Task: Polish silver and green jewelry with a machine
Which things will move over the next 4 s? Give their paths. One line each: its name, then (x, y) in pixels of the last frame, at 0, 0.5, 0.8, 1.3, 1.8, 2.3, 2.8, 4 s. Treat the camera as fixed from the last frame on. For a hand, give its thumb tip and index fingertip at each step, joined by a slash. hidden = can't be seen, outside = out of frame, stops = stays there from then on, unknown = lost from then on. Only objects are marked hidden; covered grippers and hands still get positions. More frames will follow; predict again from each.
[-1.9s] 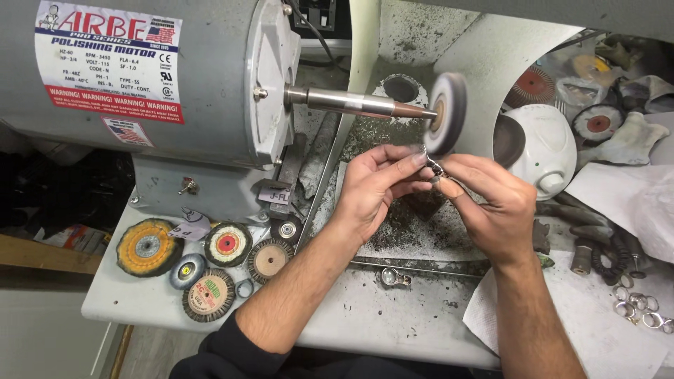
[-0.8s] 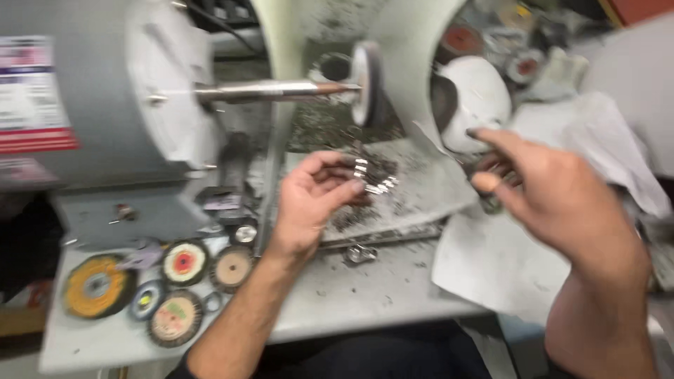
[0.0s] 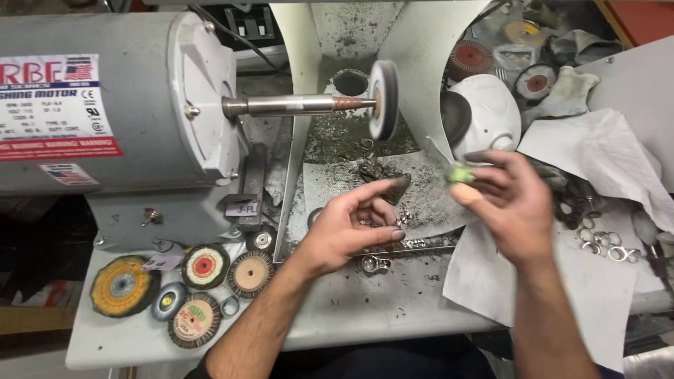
silver link bracelet: (401, 219) (383, 207) (389, 201) (386, 200) (389, 197) (389, 193) (380, 190) (365, 146)
green polishing compound lump: (460, 174) (381, 148) (384, 141) (370, 141) (370, 143) (467, 180) (514, 224) (514, 224)
left hand: (400, 237)/(398, 182) (378, 216)/(365, 155) (384, 212)/(367, 150) (381, 211)/(360, 147) (382, 210)/(363, 146) (389, 209)/(383, 164) (377, 199)/(362, 177) (348, 149)/(350, 134)
right hand: (456, 190)/(479, 152) (378, 159)/(399, 142) (380, 150)/(401, 141) (372, 149)/(392, 141) (374, 149)/(393, 141) (467, 192)/(491, 163) (488, 221)/(503, 189) (369, 153)/(380, 148)

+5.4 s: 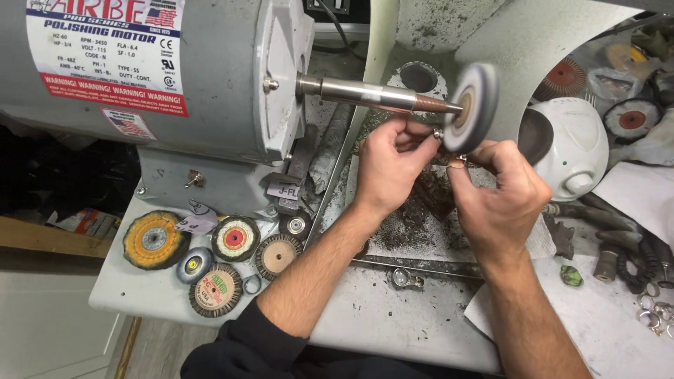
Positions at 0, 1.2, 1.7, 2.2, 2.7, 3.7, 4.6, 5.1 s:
silver link bracelet: (450, 147) (456, 152) (455, 153) (438, 162) (436, 162) (444, 145) (448, 149) (453, 150)
left hand: (433, 137)/(433, 130) (444, 146)/(439, 141) (441, 147)/(433, 142) (423, 166)/(411, 162) (427, 162)/(417, 142) (425, 142)/(425, 138) (426, 138)/(429, 129) (431, 149)/(429, 142)
right hand: (460, 151)/(472, 166) (470, 160)/(483, 170) (467, 159)/(481, 172) (448, 171)/(470, 179) (446, 176)/(454, 176) (456, 141)/(476, 144) (452, 147)/(472, 158) (464, 147)/(478, 154)

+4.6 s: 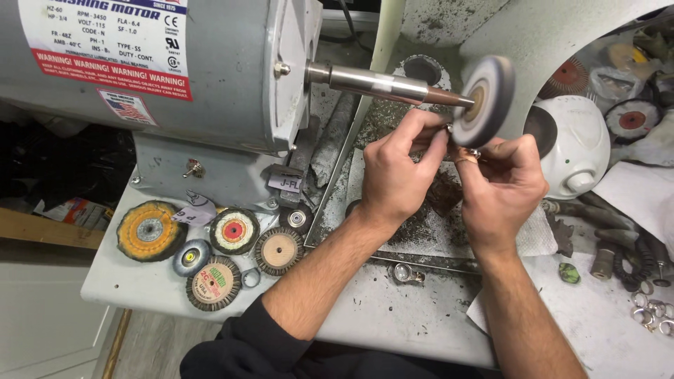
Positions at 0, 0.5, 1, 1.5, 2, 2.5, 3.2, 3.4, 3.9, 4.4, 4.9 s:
silver link bracelet: (461, 143) (467, 144) (465, 141) (465, 142) (465, 141) (474, 142) (484, 136) (485, 137) (473, 140) (471, 140) (480, 141)
left hand: (441, 132)/(445, 122) (445, 143)/(443, 136) (444, 138)/(443, 140) (442, 135)/(441, 134) (444, 141)/(438, 137) (450, 149)/(448, 141) (453, 139)/(447, 138) (452, 138)/(446, 137) (449, 145)/(449, 142) (458, 151)/(461, 154) (459, 149)/(458, 152)
right hand: (463, 142)/(484, 153) (478, 141)/(492, 150) (466, 137)/(487, 141) (472, 135)/(494, 143) (470, 144)/(492, 137) (486, 147)/(500, 144) (508, 144)/(523, 142) (509, 143)/(523, 143) (488, 145)/(501, 145) (471, 137)/(482, 136) (484, 138)/(498, 137)

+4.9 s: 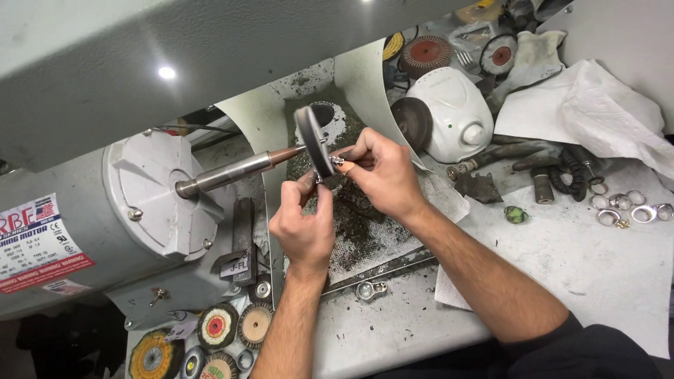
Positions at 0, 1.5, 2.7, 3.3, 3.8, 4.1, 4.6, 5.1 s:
silver link bracelet: (330, 168) (324, 190) (329, 172) (328, 171) (328, 172) (326, 174) (331, 172) (337, 185)
left hand: (317, 183)/(313, 187) (312, 204)/(304, 203) (317, 188)/(314, 188) (320, 184)/(319, 187) (320, 186)/(319, 191) (319, 186)/(319, 192) (321, 188)/(321, 196) (326, 198)/(329, 188)
right hand: (336, 162)/(344, 156) (343, 192)/(341, 182) (337, 164)/(347, 155) (333, 164)/(338, 153) (333, 163)/(337, 151) (332, 165)/(336, 154) (336, 167)/(341, 155) (344, 182)/(347, 169)

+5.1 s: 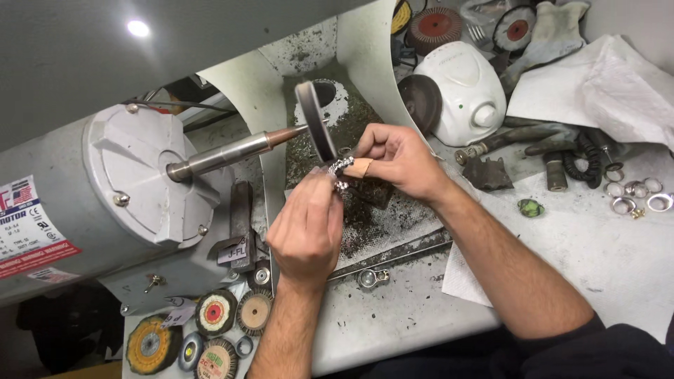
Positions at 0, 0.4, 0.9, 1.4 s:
left hand: (329, 184)/(333, 173) (326, 189)/(330, 176) (344, 191)/(333, 184) (326, 173)/(309, 156)
right hand: (348, 167)/(351, 153) (344, 170)/(340, 160) (351, 181)/(342, 169) (344, 168)/(339, 153)

